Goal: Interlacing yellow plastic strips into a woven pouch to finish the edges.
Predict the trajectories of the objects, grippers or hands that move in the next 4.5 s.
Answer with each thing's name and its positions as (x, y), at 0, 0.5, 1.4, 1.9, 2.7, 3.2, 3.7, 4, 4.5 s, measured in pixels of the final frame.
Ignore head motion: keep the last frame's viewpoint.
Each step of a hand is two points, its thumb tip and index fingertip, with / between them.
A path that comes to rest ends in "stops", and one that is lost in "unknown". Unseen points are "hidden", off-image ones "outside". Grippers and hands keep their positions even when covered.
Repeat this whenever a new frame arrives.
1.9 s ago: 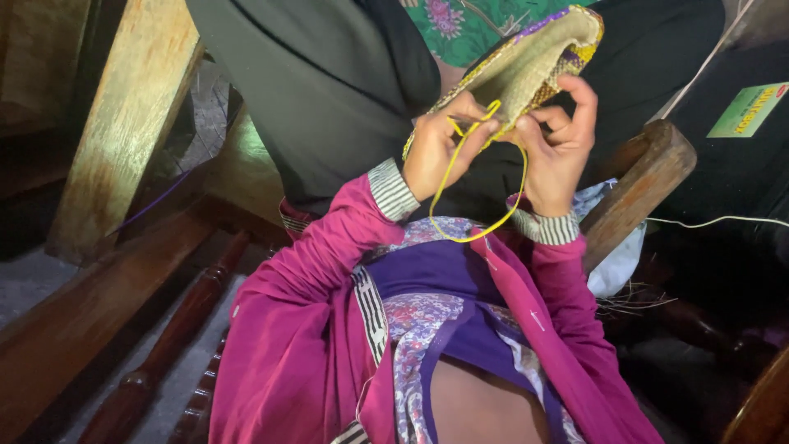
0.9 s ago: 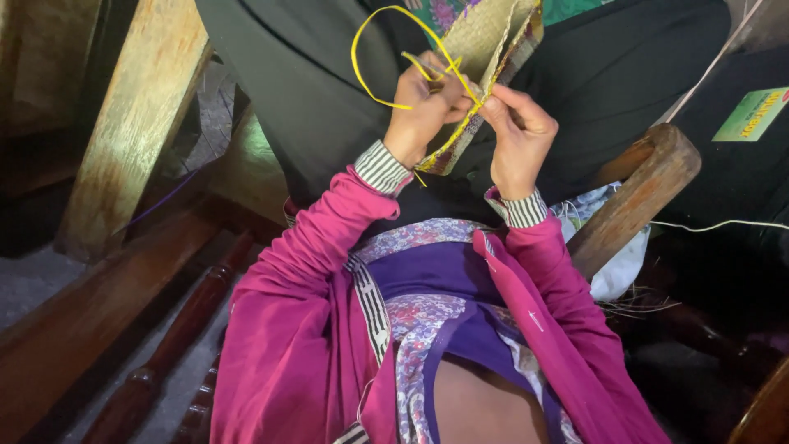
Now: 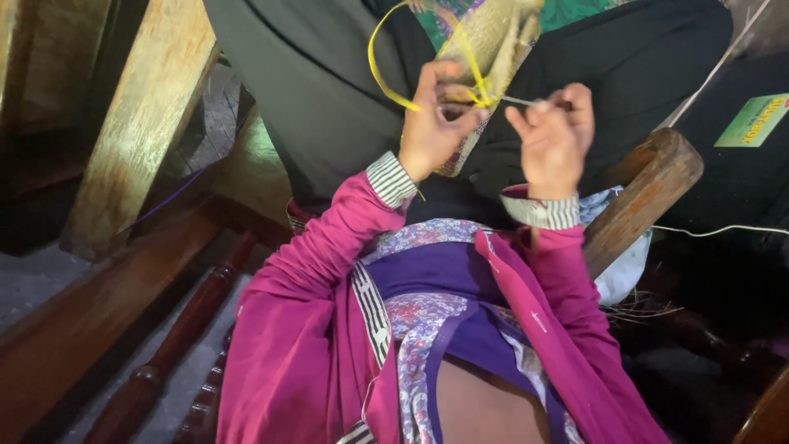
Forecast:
woven straw pouch: (491, 55) (510, 60) (497, 52) (503, 52) (515, 68) (508, 62) (520, 66) (527, 73) (529, 74)
yellow plastic strip: (382, 43) (490, 105) (466, 133) (511, 120) (495, 124) (511, 126) (507, 98) (519, 107) (531, 139)
left hand: (481, 118)/(458, 71) (512, 135)/(512, 107) (492, 118)/(486, 105) (492, 131)/(471, 61) (504, 114)/(496, 113) (489, 91)/(492, 93) (495, 93)/(504, 95) (511, 145)/(509, 116) (523, 142)/(522, 135)
right hand: (546, 109)/(567, 94) (514, 117)/(513, 118) (507, 113)/(509, 111) (570, 182)/(548, 122) (519, 134)/(524, 127) (537, 174)/(525, 147) (508, 134)/(514, 118) (523, 105)/(532, 108) (555, 104)/(544, 100)

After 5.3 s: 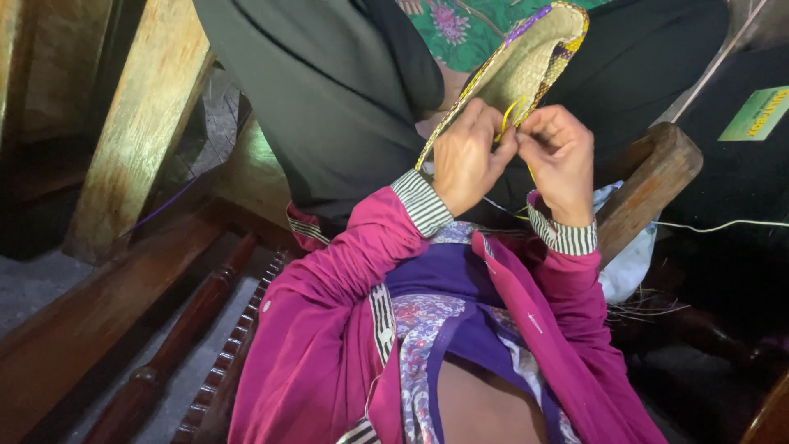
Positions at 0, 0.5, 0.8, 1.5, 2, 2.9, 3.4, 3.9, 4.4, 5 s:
woven straw pouch: (518, 72) (521, 77) (515, 69) (518, 76) (517, 75) (506, 69) (528, 84) (491, 59) (485, 60) (540, 92)
yellow plastic strip: (512, 121) (528, 162) (526, 169) (525, 172) (528, 184) (526, 182) (533, 181) (563, 118) (563, 122) (588, 110)
metal weaving needle: hidden hidden hidden hidden hidden hidden hidden (546, 232) (470, 194) (565, 144)
left hand: (515, 129)/(500, 132) (516, 146)/(505, 141) (503, 137)/(504, 132) (511, 150)/(501, 141) (510, 149)/(506, 139) (506, 139)/(487, 146) (529, 154)/(524, 143) (503, 94)/(503, 93) (487, 90)/(486, 96) (518, 158)/(530, 141)
right hand: (515, 138)/(522, 131) (525, 141)/(523, 137) (519, 148)/(517, 135) (520, 145)/(521, 141) (524, 140)/(521, 140) (519, 145)/(513, 153) (529, 149)/(521, 148) (514, 224)/(513, 212) (497, 210)/(486, 195) (583, 167)/(578, 144)

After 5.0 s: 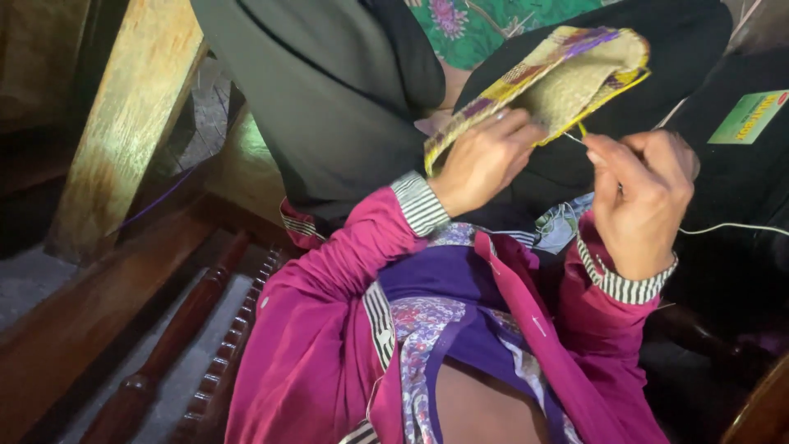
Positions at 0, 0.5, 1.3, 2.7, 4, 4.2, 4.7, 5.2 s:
woven straw pouch: (549, 86) (509, 90) (508, 97) (508, 97) (502, 96) (508, 98) (498, 97) (516, 115)
yellow plastic strip: (598, 105) (511, 197) (512, 190) (516, 190) (514, 197) (503, 194) (511, 195) (524, 200)
metal weaving needle: (574, 139) (555, 154) (526, 177) hidden hidden hidden hidden (523, 148)
left hand: (525, 154)/(538, 136) (494, 141)/(496, 136) (491, 150)/(499, 149) (494, 160)/(507, 154) (514, 147)/(520, 143) (510, 150)/(515, 144) (516, 147)/(513, 143) (511, 143)/(515, 136)
right hand: (592, 163)/(588, 139) (553, 168)/(542, 147) (551, 182)/(535, 160) (545, 163)/(531, 155) (551, 157)/(530, 147) (539, 161)/(523, 153) (532, 153)/(520, 145) (547, 136)/(541, 139)

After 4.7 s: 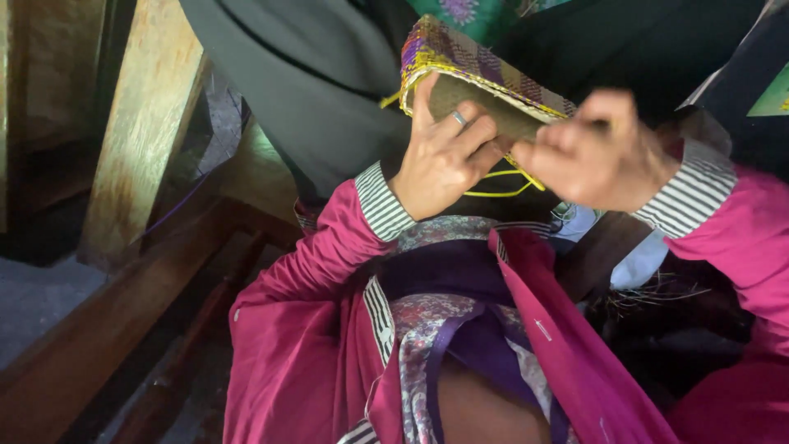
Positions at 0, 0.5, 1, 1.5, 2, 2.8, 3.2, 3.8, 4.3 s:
woven straw pouch: (483, 89) (505, 105) (503, 101) (483, 103) (534, 69) (522, 55) (473, 45) (525, 74) (519, 59)
yellow plastic strip: (505, 189) (519, 193) (529, 195) (528, 200) (551, 86) (597, 71) (483, 78) (509, 91) (523, 163)
metal weaving needle: hidden (517, 138) (514, 146) (496, 183) (523, 138) (490, 169) hidden hidden hidden
left hand: (506, 138)/(502, 135) (500, 135)/(504, 127) (505, 138)/(504, 127) (503, 144)/(510, 134) (515, 125)/(506, 128) (504, 117)/(513, 102) (465, 74)/(481, 74) (508, 99)/(521, 100) (482, 77)/(498, 81)
right hand: (527, 143)/(512, 136) (541, 123)/(534, 127) (554, 117)/(533, 122) (535, 137)/(525, 133) (521, 160)/(532, 140) (518, 132)/(504, 121) (521, 158)/(511, 159) (615, 175)/(554, 139) (575, 264)/(573, 269)

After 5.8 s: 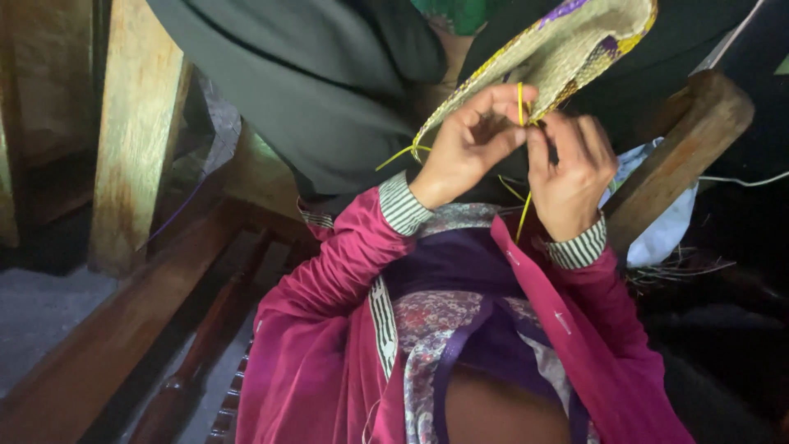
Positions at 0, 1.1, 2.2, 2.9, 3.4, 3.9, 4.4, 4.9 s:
woven straw pouch: (549, 59) (540, 56) (530, 63) (531, 67) (535, 69) (540, 70) (542, 49) (529, 41)
yellow plastic strip: (524, 117) (513, 166) (522, 180) (505, 179) (571, 153) (707, 111) (521, 142) (426, 123)
left hand: (522, 140)/(533, 96) (521, 131)/(528, 112) (513, 128)/(526, 105) (511, 129)/(520, 113) (520, 131)/(524, 117) (546, 147)/(546, 113) (536, 104)/(536, 97) (530, 85)/(531, 94)
right hand: (533, 129)/(541, 117) (531, 118)/(534, 118) (536, 132)/(524, 133) (537, 132)/(532, 126) (611, 197)/(605, 189) outside/(783, 178) (659, 132)/(655, 90) (510, 211)/(481, 198)

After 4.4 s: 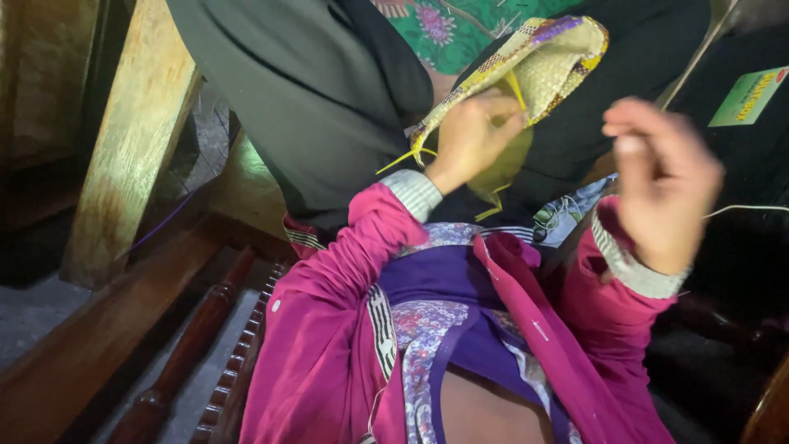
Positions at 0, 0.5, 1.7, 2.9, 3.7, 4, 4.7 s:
woven straw pouch: (524, 74) (513, 66) (494, 59) (502, 64) (463, 56) (467, 56) (457, 77)
yellow plastic strip: (505, 154) (421, 133) (484, 189) (489, 212) (461, 252) (435, 244) (454, 199)
metal weaving needle: hidden (466, 188) hidden (513, 125) (496, 141) (456, 188) hidden
left hand: (519, 121)/(519, 116) (514, 104)/(515, 113) (478, 131)/(483, 113) (488, 136)/(499, 96) (483, 111)/(492, 93) (487, 112)/(493, 91) (474, 122)/(481, 115)
right hand: (623, 144)/(619, 108) (493, 219)/(467, 207) (624, 152)/(625, 149) (563, 98)/(574, 60) (540, 88)/(535, 72) (524, 134)/(484, 144) (500, 126)/(496, 113)

